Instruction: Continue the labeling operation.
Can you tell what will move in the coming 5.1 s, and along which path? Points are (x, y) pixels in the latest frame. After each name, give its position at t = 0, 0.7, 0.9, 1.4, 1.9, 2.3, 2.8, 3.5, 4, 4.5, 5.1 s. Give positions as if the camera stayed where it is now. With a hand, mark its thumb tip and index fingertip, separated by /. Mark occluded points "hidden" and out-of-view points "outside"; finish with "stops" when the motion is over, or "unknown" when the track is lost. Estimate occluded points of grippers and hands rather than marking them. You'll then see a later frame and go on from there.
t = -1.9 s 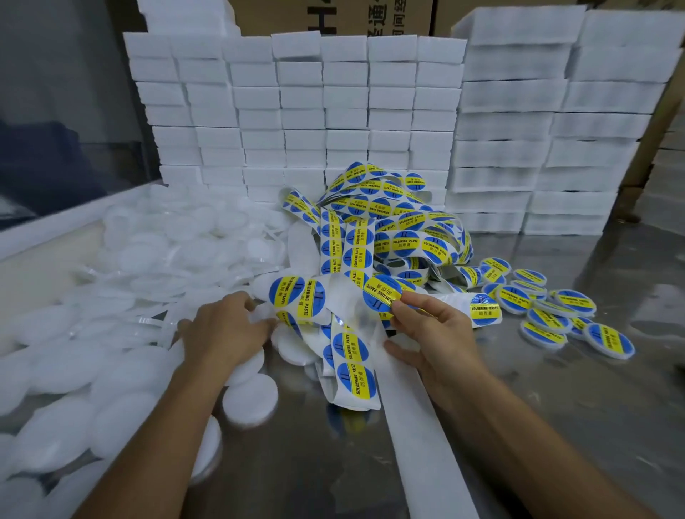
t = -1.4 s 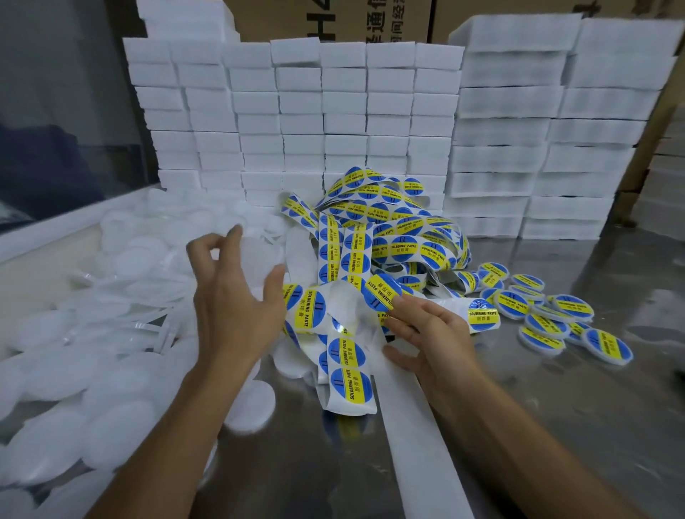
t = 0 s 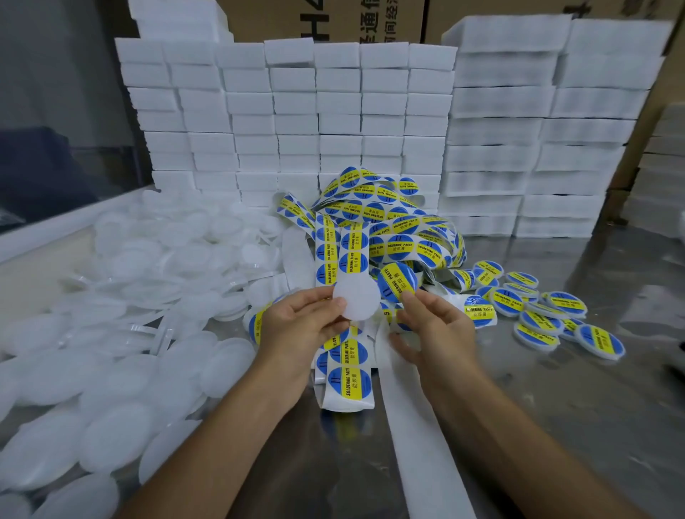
strip of blue and yellow labels on white backing: (383, 342) (383, 342) (383, 342) (383, 342) (383, 342) (383, 342) (383, 342) (383, 342) (383, 342) (367, 348) (374, 351)
round white plastic lid: (356, 296) (355, 296) (354, 298) (355, 300) (364, 303) (368, 299) (370, 311) (378, 318) (370, 322) (433, 276) (617, 327)
round blue and yellow label: (397, 282) (362, 296) (360, 298) (357, 300) (366, 303) (368, 299) (370, 311) (370, 318) (370, 322) (433, 276) (617, 324)
left hand: (343, 302)/(338, 291) (344, 300)/(340, 294) (345, 301)/(340, 295) (346, 303)/(341, 297) (364, 314)/(355, 304) (362, 310)/(362, 291) (360, 307)/(359, 298) (384, 320)/(388, 300) (356, 307)/(363, 306) (383, 357)/(363, 335) (381, 360)/(367, 331)
right hand: (397, 292)/(400, 293) (372, 303)/(371, 302) (370, 305)/(369, 303) (370, 306)/(369, 305) (374, 306)/(376, 312) (368, 308)/(377, 288) (366, 314)/(372, 294) (385, 297)/(374, 311) (385, 306)/(375, 314) (440, 277)/(444, 267) (510, 301)/(519, 284)

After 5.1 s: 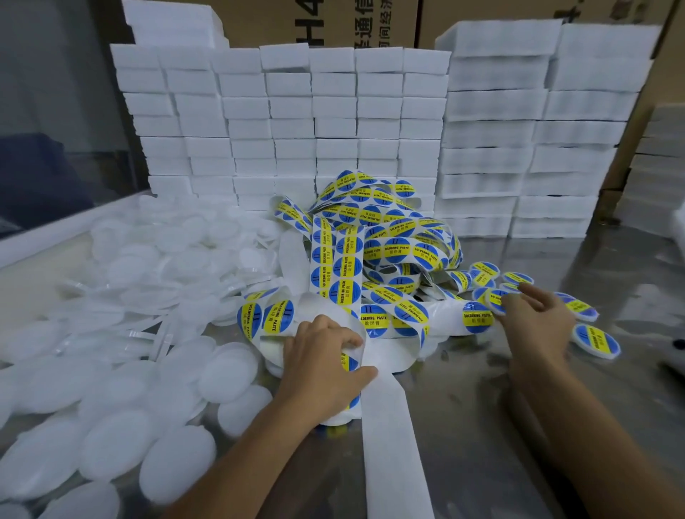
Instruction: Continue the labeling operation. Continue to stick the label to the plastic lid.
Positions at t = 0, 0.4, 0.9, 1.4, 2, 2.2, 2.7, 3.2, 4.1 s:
strip of blue and yellow labels on white backing: (372, 353) (367, 334) (380, 321) (364, 313) (359, 325) (348, 347) (362, 335) (368, 338) (369, 328)
round blue and yellow label: hidden hidden hidden hidden (366, 324) (345, 346) (364, 311) (369, 294) (399, 270)
left hand: (380, 362)/(365, 333) (379, 370)/(374, 348) (393, 367)/(390, 336) (303, 279)/(318, 287) (284, 289)/(299, 284) (273, 288)/(293, 283) (331, 274)/(356, 294) (361, 306)/(377, 309) (371, 328)/(359, 321)
right hand: (506, 301)/(514, 284) (357, 336)/(367, 300) (389, 328)/(388, 304) (395, 333)/(399, 329) (385, 327)/(360, 323) (374, 344)/(359, 337) (373, 319)/(377, 307) (365, 320)/(369, 298) (418, 289)/(411, 276)

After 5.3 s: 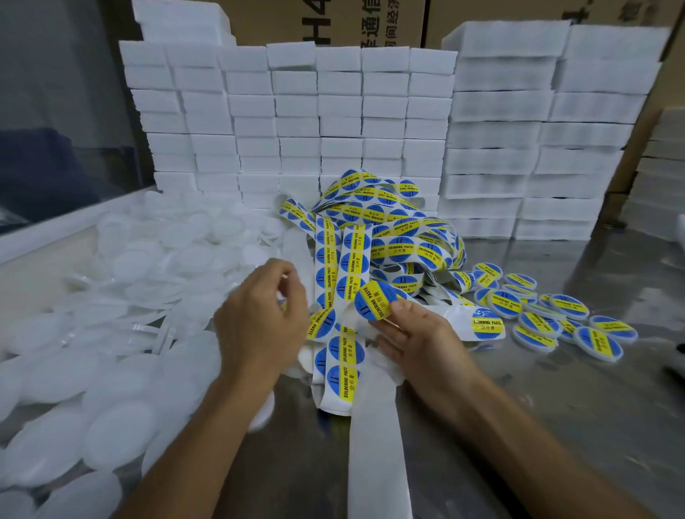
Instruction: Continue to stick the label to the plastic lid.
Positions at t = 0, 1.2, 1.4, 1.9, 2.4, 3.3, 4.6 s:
round white plastic lid: hidden (235, 282) (254, 282) (344, 285) (351, 287) (359, 298) (367, 310)
round blue and yellow label: (376, 301) (377, 302) (378, 301) (401, 287) (370, 293) (362, 298) (367, 310)
left hand: (289, 273)/(293, 275) (231, 311)/(230, 288) (243, 280)/(246, 285) (334, 291)/(336, 289) (341, 296)/(339, 289) (347, 299)/(347, 295) (352, 308)/(358, 285)
right hand: (387, 305)/(368, 303) (394, 303)/(379, 298) (393, 304)/(378, 299) (414, 295)/(403, 289) (393, 298)/(381, 292) (387, 308)/(373, 299) (373, 315)/(382, 298)

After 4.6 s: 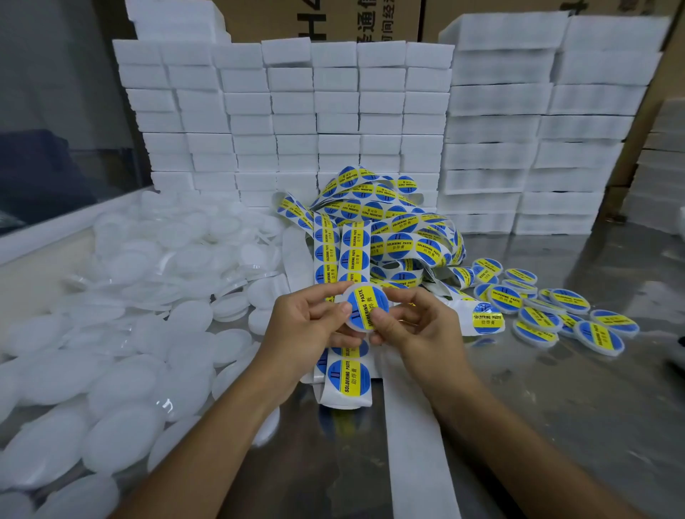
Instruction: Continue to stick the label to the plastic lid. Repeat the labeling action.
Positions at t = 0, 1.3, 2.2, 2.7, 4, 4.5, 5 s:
strip of blue and yellow labels on white backing: (390, 358) (390, 358) (390, 358) (371, 333) (376, 330) (372, 328) (370, 322)
round white plastic lid: (365, 307) (366, 310) (378, 313) (389, 305) (514, 322) stops
round blue and yellow label: (365, 307) (368, 310) (378, 313) (389, 305) (514, 320) stops
round blue and yellow label: hidden hidden hidden hidden (383, 304) (382, 298) (401, 283)
left hand: (350, 305)/(355, 282) (363, 328)/(358, 289) (355, 319)/(368, 288) (359, 318)/(356, 306) (366, 343)/(379, 321) (365, 312)/(371, 295) (363, 321)/(369, 292)
right hand: (371, 312)/(380, 295) (363, 319)/(371, 290) (371, 312)/(367, 301) (395, 297)/(386, 281) (378, 301)/(385, 284) (377, 307)/(376, 288) (410, 279)/(409, 285)

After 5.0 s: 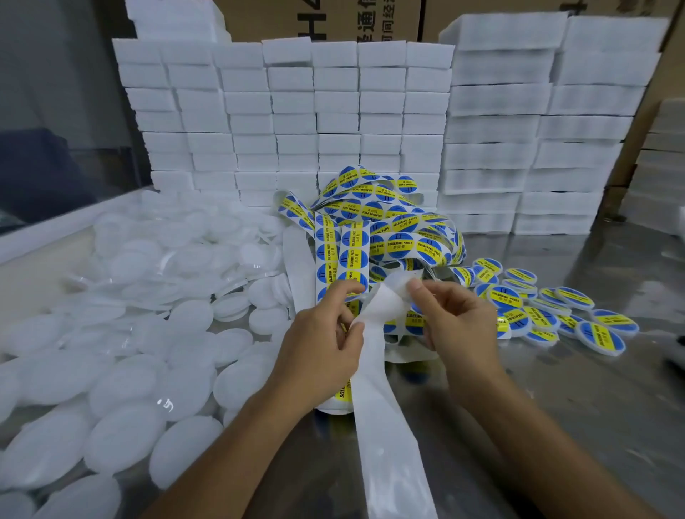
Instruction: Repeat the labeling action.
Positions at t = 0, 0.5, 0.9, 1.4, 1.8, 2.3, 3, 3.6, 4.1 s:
strip of blue and yellow labels on white backing: (372, 321) (370, 331) (381, 352) stops
round white plastic lid: hidden hidden hidden hidden hidden hidden hidden (314, 269) (346, 302)
round blue and yellow label: (402, 282) (369, 293) (356, 305) (362, 301) (376, 293) (377, 294) (378, 296) (381, 295) (403, 274)
left hand: (364, 320)/(370, 291) (365, 336)/(352, 334) (348, 300)/(353, 301) (354, 303)/(355, 268) (253, 328)/(251, 327) (253, 325)/(255, 312) (239, 305)/(236, 295) (302, 269)/(305, 248) (337, 304)/(340, 301)
right hand: (411, 279)/(410, 285) (389, 301)/(382, 292) (371, 313)/(369, 297) (371, 309)/(374, 307) (378, 304)/(386, 305) (378, 305)/(388, 305) (379, 307)/(388, 306) (387, 303)/(387, 306) (409, 285)/(392, 277)

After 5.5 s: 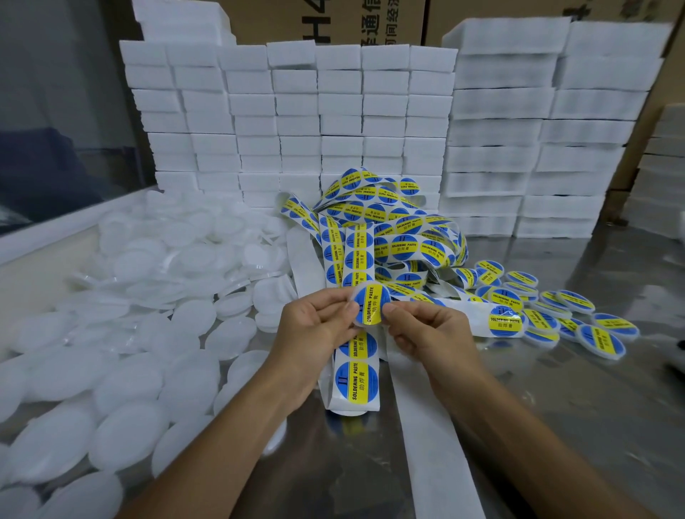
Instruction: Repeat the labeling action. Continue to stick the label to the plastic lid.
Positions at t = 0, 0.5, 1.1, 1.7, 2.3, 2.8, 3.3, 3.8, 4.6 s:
strip of blue and yellow labels on white backing: (396, 355) (396, 355) (396, 355) (396, 355) (396, 355) (397, 351) (390, 331) (387, 318) (383, 315)
round white plastic lid: (369, 304) (374, 303) (386, 313) (383, 315) (367, 312) (398, 291) hidden hidden hidden
round blue and yellow label: (371, 304) (375, 303) (388, 313) (385, 315) (367, 312) (398, 291) hidden hidden hidden
left hand: (356, 306)/(361, 292) (364, 307)/(366, 292) (381, 316)/(385, 297) (387, 317)/(387, 292) (350, 291)/(363, 294) (379, 309)/(378, 311) (379, 331)/(363, 312) (363, 322)/(355, 299) (377, 325)/(382, 312)
right hand: (382, 307)/(377, 309) (387, 299)/(404, 299) (396, 300)/(386, 306) (389, 303)/(383, 320) (359, 323)/(350, 319) (409, 280)/(393, 292) (500, 290)/(491, 296) (423, 286)/(427, 317) (396, 309)/(399, 298)

